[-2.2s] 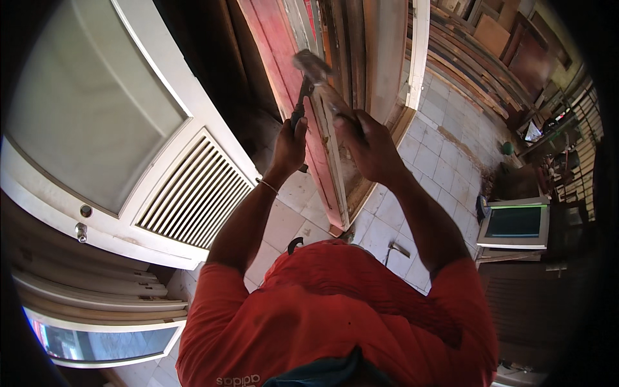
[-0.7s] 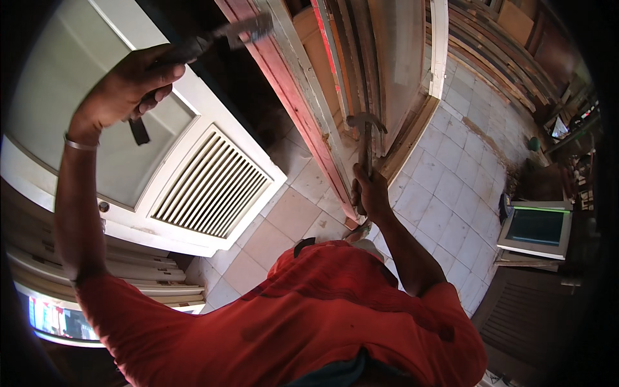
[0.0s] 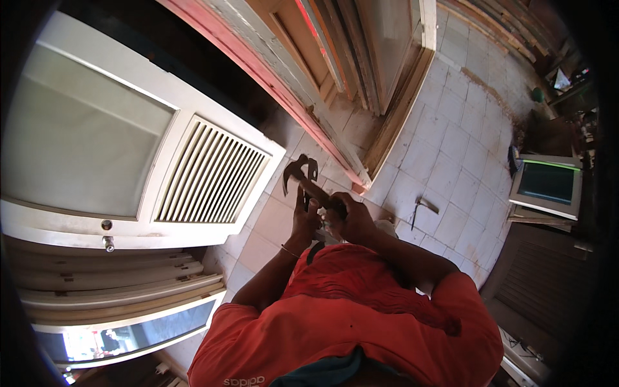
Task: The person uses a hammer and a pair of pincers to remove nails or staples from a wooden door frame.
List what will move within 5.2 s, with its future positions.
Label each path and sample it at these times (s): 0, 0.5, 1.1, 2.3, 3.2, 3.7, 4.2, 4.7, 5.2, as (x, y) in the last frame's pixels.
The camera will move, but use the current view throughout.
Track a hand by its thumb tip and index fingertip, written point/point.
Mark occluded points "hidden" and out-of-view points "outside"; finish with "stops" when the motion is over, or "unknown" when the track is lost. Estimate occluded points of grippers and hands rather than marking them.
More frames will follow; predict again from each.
claw hammer with wooden handle: (313, 190) (351, 247) (367, 265) (351, 261) (299, 269) (296, 255) (300, 263) (291, 226) (292, 240)
flat metal pry bar with black grip: (308, 198) (356, 232) (368, 257) (349, 248) (299, 274) (290, 250) (301, 268) (290, 231) (289, 243)
long-handled metal pincers: (422, 209) (422, 209) (420, 212) (460, 138) (351, 63) (341, 43) (346, 60) (340, 58) (353, 107)
left hand: (314, 198)/(302, 186) (355, 237)/(354, 238) (371, 260)/(369, 262) (355, 256)/(352, 256) (293, 260)/(295, 264) (291, 246)/(293, 247) (294, 254)/(297, 256) (283, 218)/(285, 219) (286, 230)/(288, 235)
right hand: (331, 212)/(334, 198) (377, 233)/(377, 231) (421, 219)/(425, 212) (467, 143)/(462, 131) (362, 64)/(331, 57) (335, 31)/(317, 36) (348, 82)/(335, 67) (338, 79)/(330, 64) (344, 120)/(343, 111)

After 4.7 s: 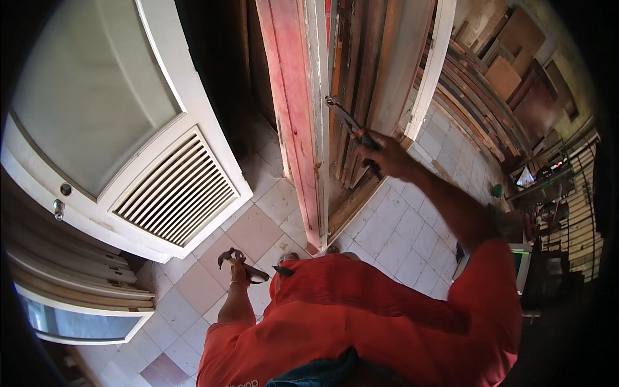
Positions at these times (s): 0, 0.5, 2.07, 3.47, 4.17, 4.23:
claw hammer with wooden handle: (247, 268) (244, 282) (331, 276) (347, 242) (330, 250) (334, 240)
flat metal pry bar with black grip: (245, 273) (241, 284) (332, 265) (318, 236) stops
long-handled metal pincers: (356, 131) (345, 174) (373, 285) stops
left hand: (242, 258)/(241, 260) (241, 271)/(242, 275) (339, 278)/(333, 276) (323, 238)/(316, 230) stops
right hand: (357, 149)/(351, 134) (340, 183)/(340, 176) (357, 279)/(357, 274) (343, 255)/(346, 252) (339, 257)/(343, 247) (340, 248)/(348, 240)

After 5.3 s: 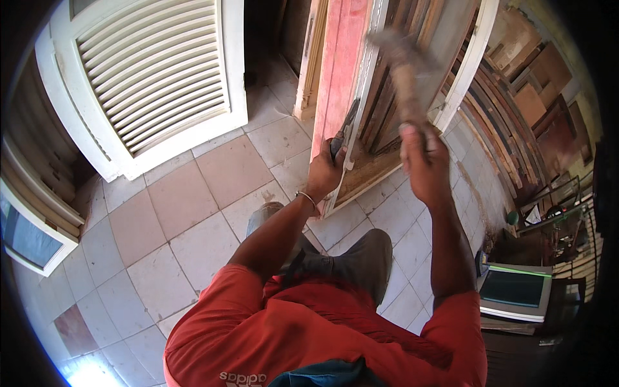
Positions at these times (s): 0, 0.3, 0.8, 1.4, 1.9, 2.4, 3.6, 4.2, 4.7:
claw hammer with wooden handle: (406, 92) (377, 136) (399, 194) (390, 202) (393, 191) (376, 179) (364, 159) (376, 262) (362, 263)
flat metal pry bar with black grip: (337, 144) (335, 145) (313, 123) (328, 151) (329, 160) (328, 161) (328, 155) (319, 144) (322, 148)
left hand: (344, 151)/(334, 143) (345, 150)/(335, 143) (337, 114)/(327, 132) (332, 155)/(334, 163) (333, 164)/(333, 169) (328, 164)/(328, 166) (330, 159)/(331, 166) (321, 149)/(314, 164) (320, 143)/(321, 160)
right hand: (398, 133)/(400, 144) (386, 158)/(391, 162) (397, 203)/(389, 217) (386, 212)/(379, 224) (389, 206)/(382, 219) (376, 206)/(377, 208) (368, 183)/(377, 184) (371, 266)/(373, 271) (355, 277)/(356, 277)

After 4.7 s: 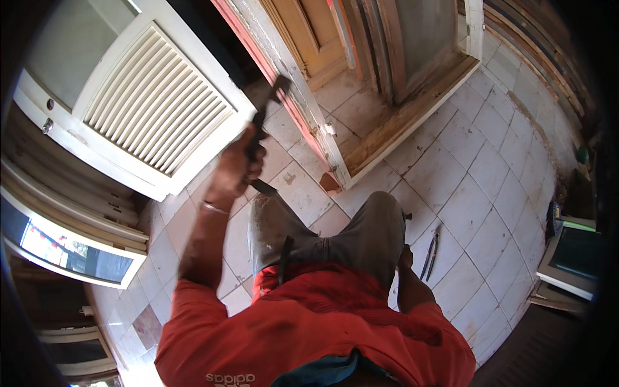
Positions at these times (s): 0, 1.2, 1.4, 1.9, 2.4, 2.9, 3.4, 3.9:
claw hammer with wooden handle: (405, 232) hidden hidden hidden hidden hidden (413, 246) (403, 232)
flat metal pry bar with black grip: (256, 131) (250, 178) (252, 180) (238, 186) (229, 188) (236, 182) (269, 137) (269, 120)
long-handled metal pincers: (431, 253) (423, 183) (387, 141) (294, 77) (265, 84) (279, 109) (432, 230) (429, 265)
left hand: (247, 127)/(265, 141) (250, 178)/(263, 180) (252, 181)/(266, 183) (237, 188)/(253, 190) (228, 190)/(243, 192) (237, 186)/(250, 189) (271, 145)/(279, 151) (276, 124)/(282, 137)
right hand: (399, 248)/(402, 248) (422, 197)/(423, 186) (400, 168)/(397, 149) (364, 104)/(340, 83) (348, 95)/(332, 78) (353, 122)/(345, 105) (426, 229)/(428, 229) (396, 242)/(404, 241)

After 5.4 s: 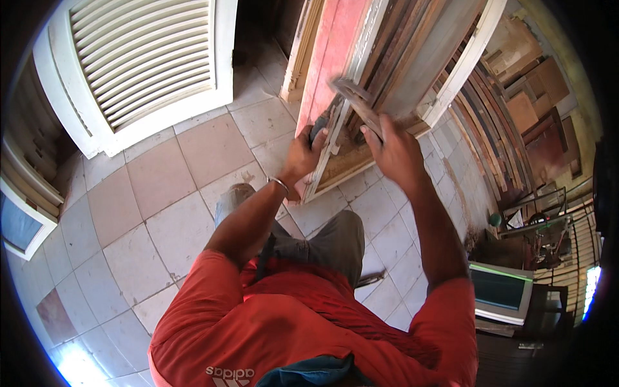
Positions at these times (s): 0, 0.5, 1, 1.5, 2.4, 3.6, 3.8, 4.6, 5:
claw hammer with wooden handle: (366, 114) (354, 112) (376, 179) (369, 193) (351, 194) (329, 166) (328, 165) (353, 175) (350, 252)
flat metal pry bar with black grip: (318, 129) (314, 120) (306, 106) (301, 107) (310, 107) (313, 108) (292, 100) (257, 94) (261, 156)
left hand: (324, 130)/(316, 128) (323, 121)/(315, 126) (317, 107)/(298, 124) (309, 115)/(290, 123) (315, 119)/(302, 127) (314, 108)/(305, 119) (279, 108)/(278, 119) (262, 104)/(257, 105) (269, 165)/(266, 168)
right hand: (378, 128)/(389, 109) (359, 131)/(368, 124) (369, 185)/(366, 197) (361, 193)/(358, 205) (339, 200)/(337, 208) (317, 175)/(324, 178) (321, 173)/(328, 174) (345, 182)/(347, 183) (342, 253)/(348, 251)

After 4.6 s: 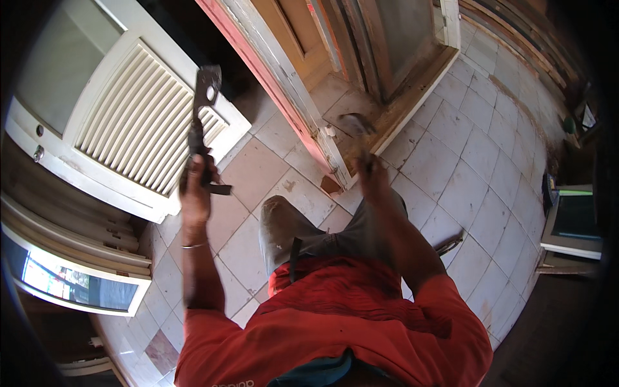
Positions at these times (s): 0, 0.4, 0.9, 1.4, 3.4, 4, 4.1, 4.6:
claw hammer with wooden handle: (363, 150) (418, 225) (412, 236) stops
flat metal pry bar with black grip: (197, 145) (250, 178) (209, 210) (212, 221) (174, 220) (156, 351) (157, 347) (258, 216)
long-handled metal pincers: (448, 245) (448, 245) (443, 250) (424, 175) (329, 105) (318, 114) (312, 130) (411, 172)
left hand: (197, 154)/(210, 148) (261, 183)/(262, 185) (216, 206)/(219, 211) (220, 218)/(222, 222) (184, 233)/(202, 229) outside outside (292, 217)/(293, 213)
right hand: (359, 161)/(366, 159) (409, 228)/(417, 224) (427, 248)/(443, 253) (425, 189)/(422, 180) (343, 125)/(342, 112) (324, 134)/(326, 143) (315, 150)/(316, 157) (410, 188)/(411, 179)

